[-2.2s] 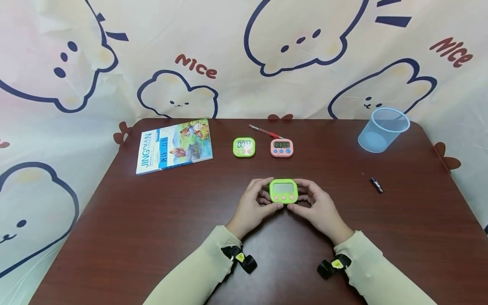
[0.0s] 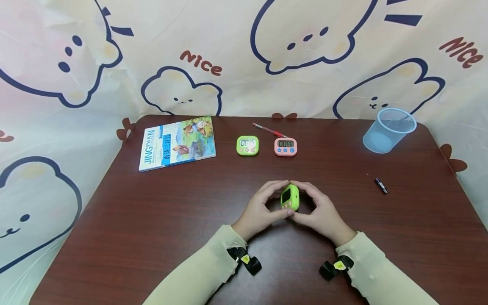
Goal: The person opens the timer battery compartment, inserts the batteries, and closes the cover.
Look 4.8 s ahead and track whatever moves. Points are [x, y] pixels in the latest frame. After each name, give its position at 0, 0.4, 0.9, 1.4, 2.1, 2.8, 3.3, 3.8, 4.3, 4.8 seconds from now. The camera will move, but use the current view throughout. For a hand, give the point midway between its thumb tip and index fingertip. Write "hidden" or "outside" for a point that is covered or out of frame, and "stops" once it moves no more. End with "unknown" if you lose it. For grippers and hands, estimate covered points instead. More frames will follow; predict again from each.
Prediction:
green digital timer: [291, 197] [289, 198] [289, 196] [289, 191] [290, 188] [289, 184] [289, 195] [288, 200] [284, 189] [286, 193]
green battery cover: hidden hidden hidden [289, 199] [291, 196] [295, 189] [294, 188] stops
left hand: [287, 197] [287, 198] [284, 195] [278, 189] [277, 187] [274, 187] [277, 189] [280, 198] [276, 189] [276, 192]
right hand: [284, 197] [283, 198] [281, 200] [286, 194] [291, 189] [294, 187] [289, 193] [285, 197] [286, 193] [283, 197]

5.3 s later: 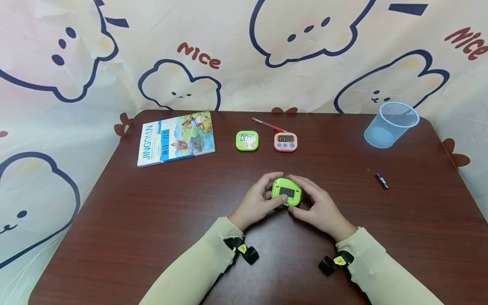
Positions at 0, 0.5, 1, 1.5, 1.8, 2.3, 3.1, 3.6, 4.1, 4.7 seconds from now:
green battery cover: [289, 183] [289, 187] [287, 187] [287, 185] [287, 185] [290, 183] [292, 181] [307, 174] [312, 178] [311, 181]
right hand: [283, 191] [285, 186] [281, 188] [282, 187] [288, 185] [291, 183] [298, 181] [313, 172] [315, 174] [312, 181]

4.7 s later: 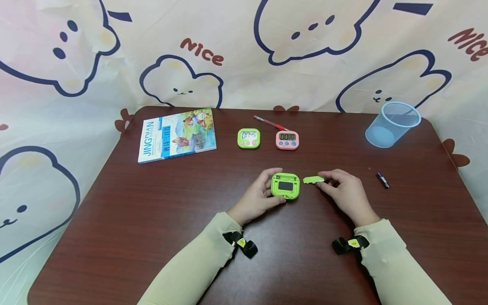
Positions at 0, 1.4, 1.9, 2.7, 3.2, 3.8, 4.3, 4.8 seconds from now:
small black battery: [384, 180] [384, 180] [384, 180] [384, 180] [382, 178] [379, 175] [353, 172] [321, 176]
right hand: [314, 179] [316, 182] [317, 181] [380, 165] [375, 176] [382, 165] [353, 166] [323, 177]

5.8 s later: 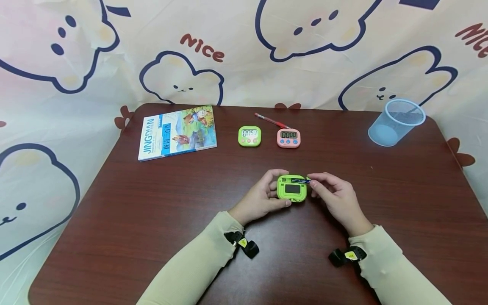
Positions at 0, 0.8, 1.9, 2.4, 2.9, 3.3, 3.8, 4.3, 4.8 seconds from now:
right hand: [305, 179] [302, 184] [302, 185] [301, 184] [301, 184] [300, 185] [321, 173] [316, 180] [316, 174]

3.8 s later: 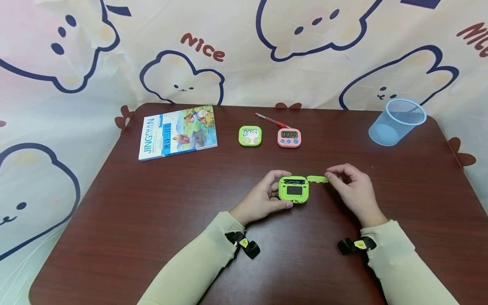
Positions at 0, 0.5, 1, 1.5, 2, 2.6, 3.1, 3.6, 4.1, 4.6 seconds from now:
green battery cover: [317, 179] [318, 179] [315, 171] [304, 176] [298, 182] [296, 183] [293, 181] [292, 182] [292, 182] [292, 178]
left hand: [287, 190] [287, 190] [286, 190] [289, 191] [291, 192] [288, 184] [285, 179] [285, 179] [285, 180] [279, 176]
right hand: [321, 173] [317, 180] [317, 174] [309, 176] [300, 182] [296, 184] [294, 180] [291, 183] [291, 183] [285, 187]

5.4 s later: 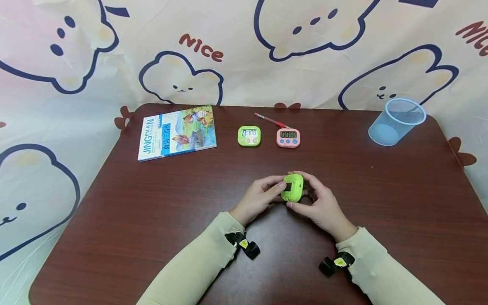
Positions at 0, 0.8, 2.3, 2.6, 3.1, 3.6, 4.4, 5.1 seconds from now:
green digital timer: [292, 187] [288, 189] [287, 177] [287, 180] [288, 177] [289, 175] [293, 177] [303, 169]
left hand: [283, 182] [284, 185] [274, 176] [278, 177] [274, 172] [270, 172] [278, 176] [289, 172]
right hand: [285, 188] [283, 189] [294, 180] [290, 182] [296, 180] [299, 180] [296, 180] [307, 172]

